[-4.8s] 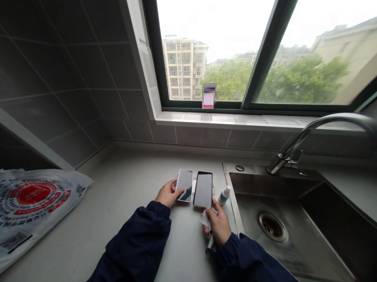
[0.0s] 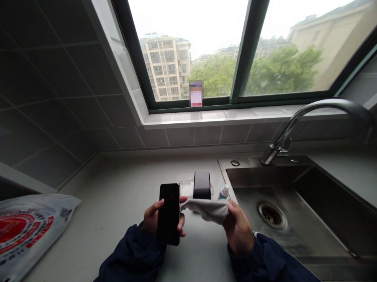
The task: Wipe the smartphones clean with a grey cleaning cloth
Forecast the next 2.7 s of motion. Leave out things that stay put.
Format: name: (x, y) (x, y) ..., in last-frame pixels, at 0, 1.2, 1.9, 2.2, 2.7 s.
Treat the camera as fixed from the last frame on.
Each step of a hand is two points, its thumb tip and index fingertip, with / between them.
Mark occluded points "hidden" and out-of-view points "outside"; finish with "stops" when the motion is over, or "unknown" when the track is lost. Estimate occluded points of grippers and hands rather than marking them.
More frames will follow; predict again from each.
pink smartphone: (169, 213) (175, 216) (179, 216) (180, 214) (182, 218)
grey cleaning cloth: (206, 209) (210, 216) (211, 197) (172, 211) (177, 206)
left hand: (164, 200)/(187, 198) (173, 200)/(193, 202) (173, 193)/(194, 197) (173, 210)/(178, 193) (170, 203)/(180, 193)
right hand: (227, 202)/(226, 211) (213, 216)/(206, 202) (200, 208)/(198, 190) (169, 247)/(169, 205) (171, 236)/(175, 199)

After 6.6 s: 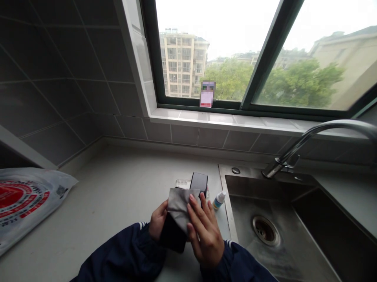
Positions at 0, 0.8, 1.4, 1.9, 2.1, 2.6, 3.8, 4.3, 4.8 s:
grey cleaning cloth: (183, 207) (181, 210) (177, 216) (174, 219) (175, 220) (171, 224) (175, 224) (173, 228) (174, 231)
right hand: (193, 225)/(187, 207) (190, 231)/(184, 223) (184, 242)/(178, 241) (174, 255)/(170, 230) (165, 276)/(164, 232) outside/(162, 237) (173, 253)/(167, 234) (170, 254)/(164, 241) (174, 247)/(168, 238)

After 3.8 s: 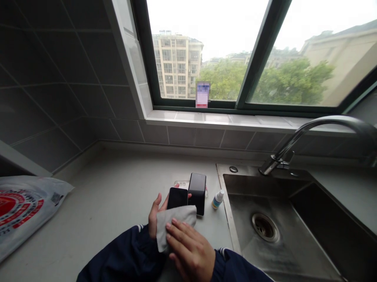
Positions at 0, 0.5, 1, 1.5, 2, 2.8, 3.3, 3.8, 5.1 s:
pink smartphone: (176, 215) (174, 212) (175, 214) (175, 214) (174, 213) (181, 201) (181, 203) (179, 206) (174, 212)
grey cleaning cloth: (175, 226) (172, 230) (174, 233) (172, 233) (175, 226) (189, 219) (191, 223) (191, 228) (175, 224)
left hand: (164, 192)/(180, 189) (159, 192)/(170, 185) (161, 196)/(174, 189) (161, 196)/(172, 189) (159, 194)/(169, 187) (172, 199)/(172, 186) (162, 198)/(178, 187) (161, 195)/(178, 185) (164, 193)/(184, 196)
right hand: (174, 255)/(167, 236) (170, 256)/(164, 243) (174, 249)/(168, 240) (170, 251)/(167, 231) (180, 238)/(172, 226) (197, 226)/(192, 211) (195, 213)/(193, 203) (190, 217)/(185, 211) (164, 274)/(164, 231)

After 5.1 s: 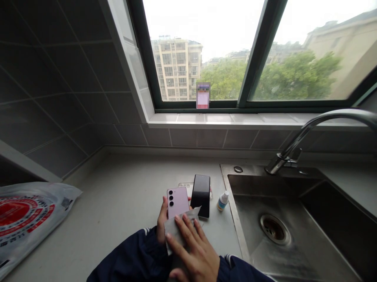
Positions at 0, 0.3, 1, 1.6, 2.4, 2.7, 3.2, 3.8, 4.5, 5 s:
pink smartphone: (178, 215) (183, 221) (188, 247) (186, 238) (190, 244) (189, 244) (186, 238) (187, 239) (175, 211) (178, 215)
grey cleaning cloth: (180, 227) (182, 225) (190, 219) (188, 217) (191, 217) (192, 217) (193, 217) (192, 215) (175, 234) (178, 237)
left hand: (168, 196)/(189, 198) (173, 199)/(194, 205) (183, 220)/(192, 212) (183, 210)/(195, 207) (185, 214)/(203, 213) (185, 213)/(202, 211) (178, 205)/(200, 210) (184, 209)/(200, 207) (164, 193)/(183, 194) (165, 197)/(185, 200)
right hand: (170, 278)/(169, 234) (173, 269)/(178, 222) (186, 248)/(189, 212) (181, 251)/(186, 213) (196, 229)/(193, 206) (196, 230)/(195, 206) (184, 246)/(177, 228) (192, 233)/(189, 209) (177, 260)/(172, 240) (179, 255)/(171, 244)

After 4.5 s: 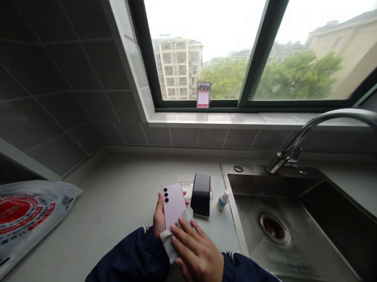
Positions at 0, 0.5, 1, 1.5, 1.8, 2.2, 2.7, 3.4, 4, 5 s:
pink smartphone: (175, 210) (179, 214) (181, 220) (183, 218) (186, 219) (183, 216) (184, 218) (183, 221) (184, 222) (189, 245)
grey cleaning cloth: (175, 233) (178, 236) (175, 246) (178, 239) (180, 237) (187, 239) (184, 235) (187, 223) (189, 211) (192, 210)
left hand: (164, 192)/(184, 193) (165, 196)/(185, 200) (170, 199)/(190, 206) (177, 198)/(191, 204) (179, 199)/(195, 205) (174, 195)/(188, 202) (177, 196)/(198, 200) (176, 196)/(196, 201) (176, 198)/(197, 199) (190, 213)/(207, 221)
right hand: (178, 259)/(172, 239) (179, 253)/(171, 243) (175, 266)/(172, 245) (180, 260)/(175, 239) (183, 252)/(177, 227) (180, 251)/(176, 242) (187, 236)/(183, 225) (195, 228)/(191, 222) (192, 233)/(194, 207) (204, 221)/(197, 205)

